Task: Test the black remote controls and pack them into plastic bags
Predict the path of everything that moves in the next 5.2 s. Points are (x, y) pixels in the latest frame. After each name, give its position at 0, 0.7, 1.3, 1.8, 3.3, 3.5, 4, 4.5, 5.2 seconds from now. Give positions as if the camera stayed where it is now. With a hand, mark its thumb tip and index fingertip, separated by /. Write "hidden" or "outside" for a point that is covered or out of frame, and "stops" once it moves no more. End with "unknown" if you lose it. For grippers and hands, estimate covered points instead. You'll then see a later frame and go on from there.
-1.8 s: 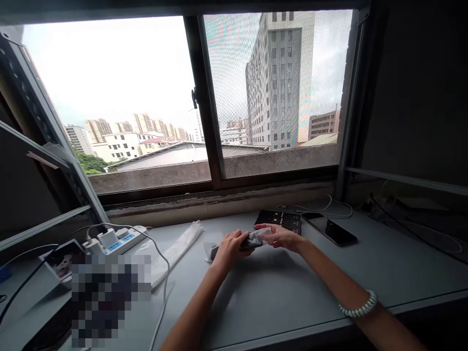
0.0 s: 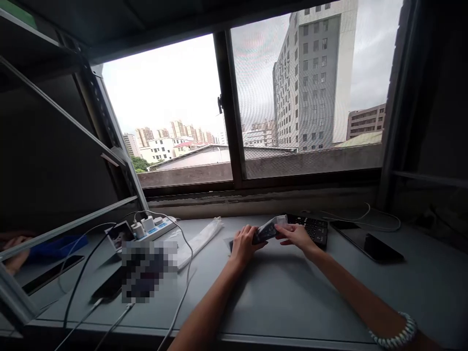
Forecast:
black remote control: (254, 237) (250, 239) (250, 238) (252, 235) (245, 233) stops
clear plastic bag: (257, 235) (251, 238) (255, 235) (258, 233) (247, 232) stops
black remote control: hidden hidden hidden hidden (299, 220) (297, 225) (283, 215) (280, 215) (276, 218)
clear plastic bag: hidden hidden hidden hidden (242, 223) (246, 246) (230, 245) (232, 225) (239, 243)
left hand: (264, 242)/(260, 231) (258, 243)/(254, 234) (256, 238)/(250, 237) (257, 237)/(253, 226) (252, 223)/(254, 223) (273, 248)/(273, 243) (252, 226)/(256, 230) (247, 223)/(254, 224) (262, 243)/(265, 234)
right hand: (273, 226)/(275, 230) (292, 226)/(291, 220) (297, 230)/(292, 223) (297, 233)/(297, 225) (293, 214)/(298, 208) (290, 220)/(293, 216) (285, 224)/(287, 205) (288, 224)/(289, 221) (286, 226)/(283, 217)

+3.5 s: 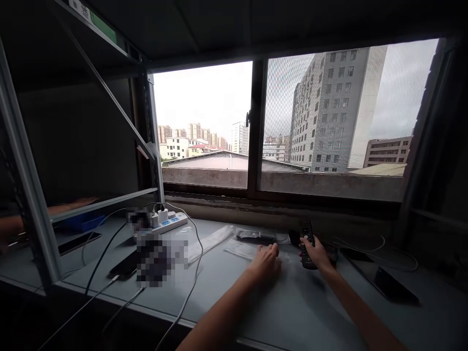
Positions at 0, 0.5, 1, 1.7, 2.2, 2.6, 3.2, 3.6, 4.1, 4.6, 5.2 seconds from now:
black remote control: (308, 243) (296, 230) (292, 229) (289, 232) (299, 224) (302, 231) (300, 238) (301, 242) (302, 244) (305, 248) (300, 246)
clear plastic bag: (254, 253) (239, 249) (246, 229) (247, 249) (241, 245) (239, 245) (239, 243) (243, 249) (243, 250) (248, 249) (242, 259)
left hand: (281, 261)/(281, 255) (263, 235)/(266, 240) (260, 231)/(266, 232) (271, 253)/(274, 245) (264, 241)/(267, 244) (265, 239)/(265, 238) (265, 241)/(268, 236) (280, 255)/(279, 248) (285, 259)/(278, 253) (289, 273)/(285, 254) (281, 263)/(274, 255)
right hand: (301, 236)/(304, 234) (297, 239)/(301, 220) (300, 240)/(301, 237) (298, 241)/(295, 232) (301, 230)/(302, 224) (301, 228)/(304, 225) (316, 227)/(315, 227) (313, 233)/(315, 231) (327, 231)/(308, 232) (327, 234)/(313, 237) (318, 234)/(304, 234)

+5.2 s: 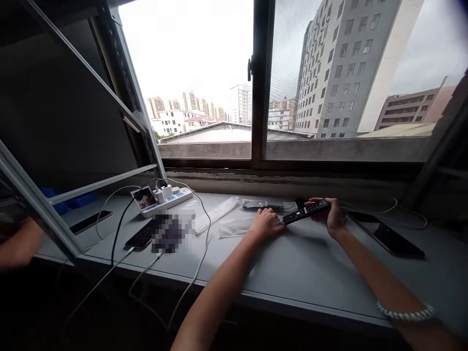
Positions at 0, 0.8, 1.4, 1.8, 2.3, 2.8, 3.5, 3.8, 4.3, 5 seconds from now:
black remote control: (306, 212) (300, 210) (294, 214) (290, 216) (299, 207) (294, 202) (282, 207) (278, 212) (275, 215) (284, 213)
clear plastic bag: (247, 226) (245, 225) (250, 221) (250, 220) (266, 212) (267, 209) (263, 211) (264, 215) (263, 218) (274, 216)
left hand: (286, 228)/(278, 221) (285, 223)/(281, 214) (289, 223)/(286, 211) (291, 224)/(287, 212) (282, 217)/(276, 206) (280, 213)/(275, 203) (280, 216)/(279, 202) (283, 220)/(282, 205) (285, 223)/(283, 206) (284, 222)/(278, 212)
right hand: (326, 199)/(311, 201) (316, 203)/(302, 204) (311, 208)/(295, 207) (304, 213)/(287, 209) (322, 196)/(300, 200) (319, 191)/(296, 193) (308, 198)/(297, 196) (301, 203)/(292, 201) (297, 206)/(292, 204) (296, 207)/(302, 201)

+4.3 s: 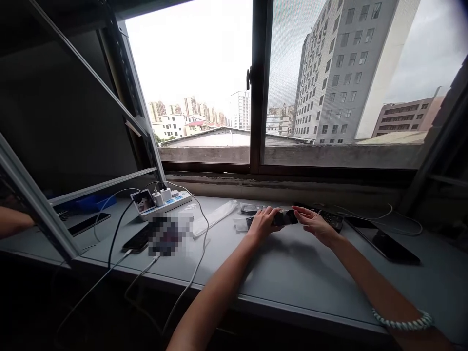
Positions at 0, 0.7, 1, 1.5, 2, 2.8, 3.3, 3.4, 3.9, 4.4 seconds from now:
black remote control: (273, 219) (282, 218) (285, 218) (283, 220) (283, 220) (274, 220) (264, 225) (264, 224) (263, 222) (259, 222)
clear plastic bag: (261, 222) (271, 221) (276, 223) (275, 224) (277, 223) (274, 220) (267, 223) (268, 223) (268, 220) (268, 219)
right hand: (293, 211)/(290, 209) (293, 212)/(299, 206) (294, 210)/(300, 206) (295, 206)/(297, 203) (297, 206)/(295, 209) (297, 209)/(292, 208) (290, 217)/(284, 213) (290, 216)/(285, 213) (296, 208)/(293, 210) (300, 204)/(301, 205)

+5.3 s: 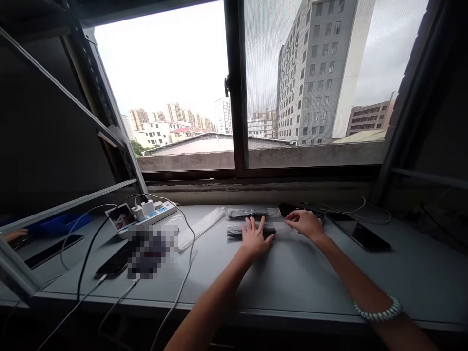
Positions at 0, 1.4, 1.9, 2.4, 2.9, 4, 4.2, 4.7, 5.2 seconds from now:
black remote control: hidden (305, 215) (306, 216) (303, 218) (301, 211) (282, 201) (285, 199) (293, 201) (290, 211)
clear plastic bag: hidden hidden (205, 227) (206, 227) (220, 215) (228, 219) (228, 219) (232, 219) (235, 220)
left hand: (275, 237)/(264, 218) (223, 218)/(222, 213) (219, 220)/(221, 219) (216, 217)/(218, 215) (230, 210)/(234, 209) (252, 218)/(252, 219) (253, 216)/(252, 214) (257, 218)/(257, 208) (257, 220)/(260, 212)
right hand: (286, 220)/(287, 221) (304, 220)/(301, 215) (305, 218)/(305, 213) (301, 225)/(303, 217) (301, 213)/(299, 206) (299, 209)/(284, 201) (301, 207)/(286, 199) (306, 196)/(308, 194) (308, 201)/(304, 201)

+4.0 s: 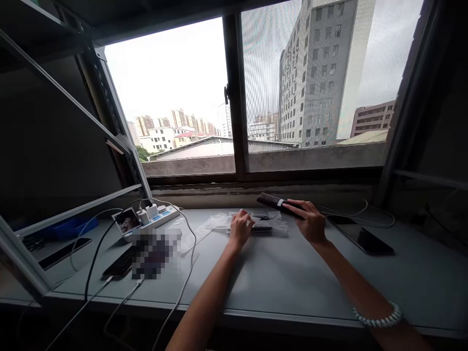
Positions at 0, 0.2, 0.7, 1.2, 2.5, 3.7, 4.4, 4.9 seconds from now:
black remote control: (282, 205) (284, 202) (292, 205) (289, 214) (280, 221) (269, 226) (275, 214) (260, 224)
clear plastic bag: (228, 222) (229, 222) (232, 223) (235, 223) (231, 231) (234, 230) (252, 223) (257, 224)
left hand: (252, 221)/(252, 222) (253, 219)/(252, 218) (257, 222)/(257, 211) (257, 224)/(260, 215) (264, 233)/(263, 228) (268, 232)/(265, 216) (264, 228)/(259, 217) (268, 233)/(270, 216)
right hand: (298, 212)/(283, 204) (300, 210)/(285, 203) (305, 199)/(308, 198) (307, 204)/(304, 205) (293, 205)/(287, 213) (276, 222)/(268, 215) (293, 203)/(280, 206) (278, 225)/(273, 216)

